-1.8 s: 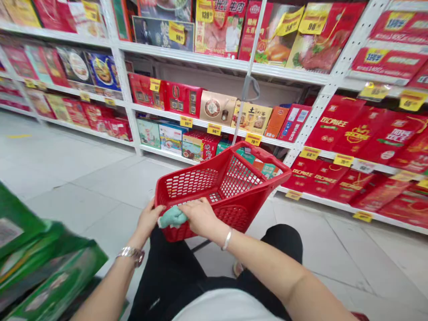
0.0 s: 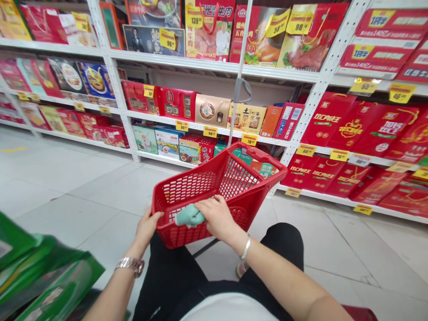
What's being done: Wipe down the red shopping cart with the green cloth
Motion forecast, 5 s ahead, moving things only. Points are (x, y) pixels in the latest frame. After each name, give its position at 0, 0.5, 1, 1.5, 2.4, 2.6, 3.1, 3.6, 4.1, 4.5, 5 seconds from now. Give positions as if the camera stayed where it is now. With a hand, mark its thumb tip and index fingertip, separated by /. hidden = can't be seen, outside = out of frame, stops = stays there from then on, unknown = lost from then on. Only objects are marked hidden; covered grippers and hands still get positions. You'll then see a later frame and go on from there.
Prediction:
small red shopping cart: (211, 196) (209, 196) (209, 193) (210, 188) (199, 186) (198, 183) (196, 183) (199, 180) (198, 182) stops
green cloth: (189, 216) (216, 203) (241, 188) (252, 178) (210, 184) (213, 183) (252, 158) (208, 176) (199, 186) (228, 170) (264, 158)
left hand: (161, 211)/(161, 203) (161, 211)/(161, 204) (162, 205)/(162, 200) (167, 197)/(167, 193) (161, 196)/(157, 193) (161, 196)/(157, 193) (158, 197)/(154, 194) (164, 194)/(160, 193) (161, 197)/(158, 195) (156, 191)/(152, 189) (154, 186)/(153, 184)
right hand: (205, 215)/(191, 209) (230, 204)/(219, 199) (256, 190)/(243, 186) (266, 178)/(253, 173) (216, 179)/(212, 180) (220, 176)/(217, 179) (260, 162)/(255, 155) (214, 174)/(209, 173) (203, 182)/(204, 186) (233, 168)/(230, 170) (274, 162)/(267, 154)

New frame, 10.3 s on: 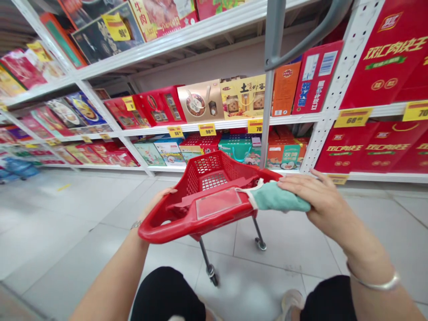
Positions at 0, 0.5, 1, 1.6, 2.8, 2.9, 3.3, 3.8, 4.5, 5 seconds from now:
green cloth: (278, 197) (222, 206) (192, 236) (279, 173) (258, 184) (268, 177) (269, 177) (205, 228) (271, 172) (212, 220)
right hand: (305, 196)/(277, 186) (247, 209)/(227, 196) (215, 227)/(197, 223) (289, 178)/(280, 165) (273, 185)/(259, 181) (282, 179)/(268, 173) (284, 182)/(271, 161) (231, 219)/(209, 219) (286, 176)/(274, 169) (240, 209)/(220, 204)

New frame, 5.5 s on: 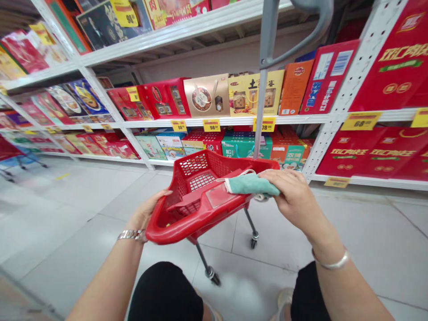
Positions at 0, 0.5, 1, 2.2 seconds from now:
green cloth: (253, 185) (293, 162) (235, 196) (267, 173)
left hand: (178, 195)/(181, 191) (176, 192)/(178, 191) (164, 191)/(168, 191) (147, 194)/(155, 183)
right hand: (276, 187)/(257, 180) (305, 171)/(295, 159) (259, 199)/(238, 187) (284, 177)/(271, 169)

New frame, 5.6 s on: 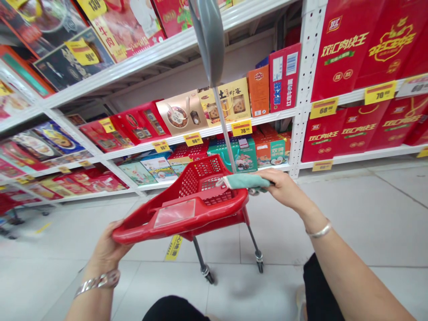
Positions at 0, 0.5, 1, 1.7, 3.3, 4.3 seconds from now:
small red shopping cart: hidden hidden (196, 203) (198, 196) hidden (188, 225)
green cloth: (247, 182) (238, 204) (255, 175) (188, 238) (246, 197) (212, 213)
right hand: (263, 182)/(249, 179) (250, 194)/(235, 191) (266, 176)/(258, 171) (212, 226)/(203, 222) (268, 190)/(247, 181) (217, 226)/(205, 203)

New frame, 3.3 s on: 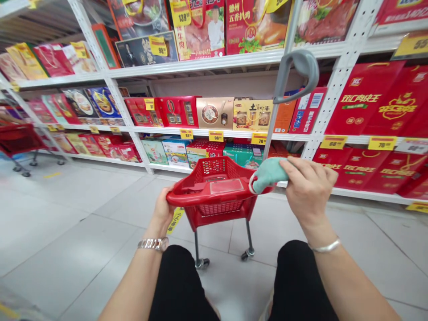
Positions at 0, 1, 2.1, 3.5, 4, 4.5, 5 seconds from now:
small red shopping cart: hidden (214, 190) (219, 180) (221, 179) (216, 180) (216, 181) (218, 178)
green cloth: (270, 174) (238, 183) (198, 206) (176, 199) (221, 199) (278, 183) (245, 194)
right hand: (286, 171)/(273, 163) (238, 194)/(236, 175) (199, 211)/(189, 207) (177, 200)/(171, 196) (228, 202)/(216, 198) (293, 185)/(276, 173) (257, 193)/(242, 187)

